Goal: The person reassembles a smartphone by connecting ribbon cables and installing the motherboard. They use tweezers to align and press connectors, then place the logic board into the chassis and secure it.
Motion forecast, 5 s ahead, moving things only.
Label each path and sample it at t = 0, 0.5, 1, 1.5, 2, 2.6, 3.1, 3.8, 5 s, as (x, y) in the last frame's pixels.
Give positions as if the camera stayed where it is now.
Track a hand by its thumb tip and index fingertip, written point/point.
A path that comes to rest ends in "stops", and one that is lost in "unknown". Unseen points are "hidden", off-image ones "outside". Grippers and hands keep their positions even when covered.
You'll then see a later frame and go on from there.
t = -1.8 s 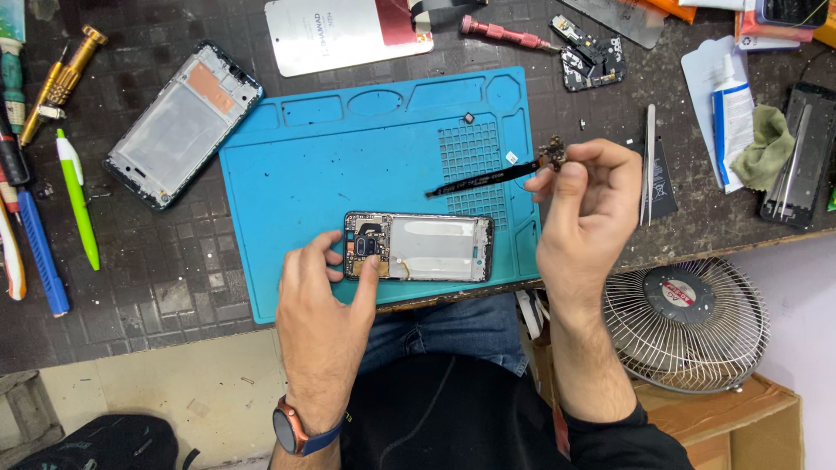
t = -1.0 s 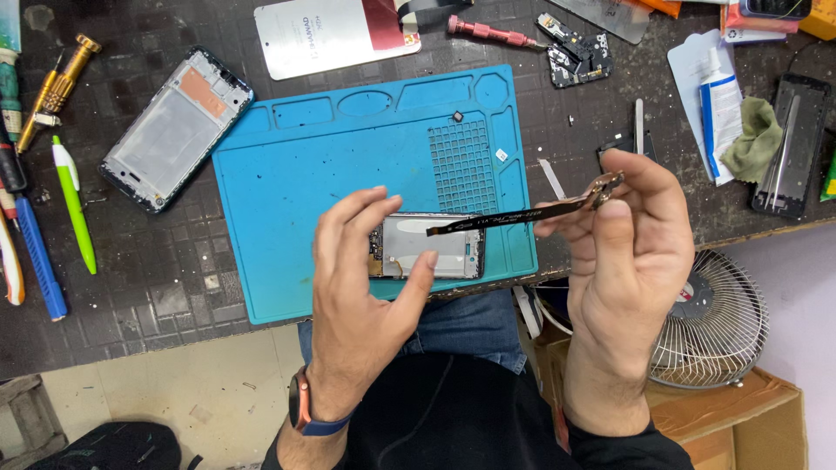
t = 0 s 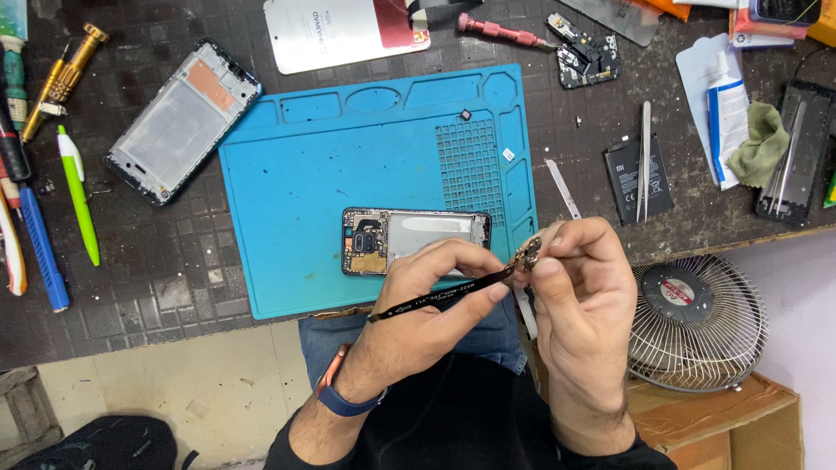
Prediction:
black ribbon cable with small circuit board: (464, 289) (454, 287) (447, 273) (443, 231) (445, 227) (445, 229) (446, 229) (448, 229) (341, 181)
left hand: (502, 292)/(500, 267) (448, 261)/(442, 252) (402, 247)/(407, 227) (403, 213)/(406, 203) (415, 209)/(413, 195) (414, 212)/(413, 200) (418, 212)/(415, 201) (422, 215)/(418, 201) (298, 190)/(267, 158)
right hand: (539, 258)/(554, 254) (533, 264)/(543, 248) (514, 263)/(506, 221) (499, 241)/(490, 199) (477, 250)/(490, 204) (482, 250)/(500, 219) (482, 248)/(488, 229) (480, 254)/(497, 221) (489, 261)/(511, 236)

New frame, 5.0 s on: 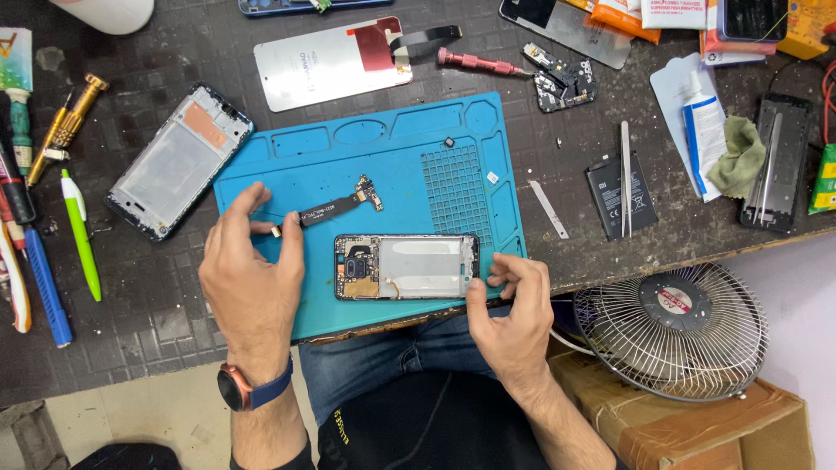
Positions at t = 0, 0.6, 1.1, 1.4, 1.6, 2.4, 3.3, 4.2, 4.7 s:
black ribbon cable with small circuit board: (332, 209) (366, 188) stops
phone frame with copper patch: (180, 162) (180, 162) (178, 158) (102, 144) (149, 171) (328, 262) (319, 254) (344, 236) (349, 240)
silver tweezers: (626, 179) (626, 179) (626, 179) (626, 179) (626, 179) (626, 166) (620, 167) (531, 285) (518, 289)
left hand: (291, 219)/(260, 190) (220, 219)/(104, 151) (188, 194)/(125, 167) (144, 169)/(147, 153) (182, 208)/(214, 169) (341, 313)/(392, 234) (327, 301)/(378, 221) (395, 268)/(386, 201) (404, 271)/(392, 210)
right hand: (479, 280)/(499, 256) (477, 278)/(498, 256) (482, 276)/(499, 256) (482, 278)/(500, 257) (491, 280)/(508, 260) (556, 228)/(569, 226) (607, 189)/(632, 179) (483, 279)/(517, 266) (467, 277)/(501, 268)

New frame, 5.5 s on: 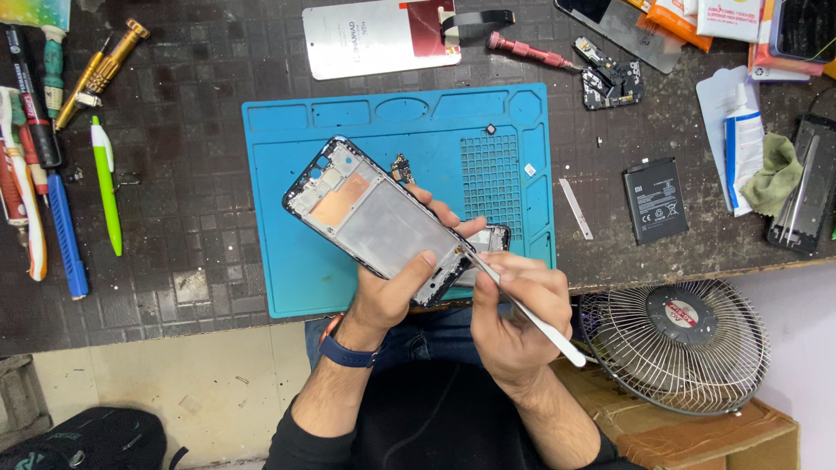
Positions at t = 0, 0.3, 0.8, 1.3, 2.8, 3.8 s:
silver tweezers: (525, 309) (499, 321) (531, 296) (488, 313) (528, 305) (491, 298)
right hand: (477, 276)/(512, 278) (465, 292)/(495, 302) (482, 269)/(505, 268) (459, 287)/(487, 297) (486, 290)/(514, 275) (457, 275)/(486, 275)

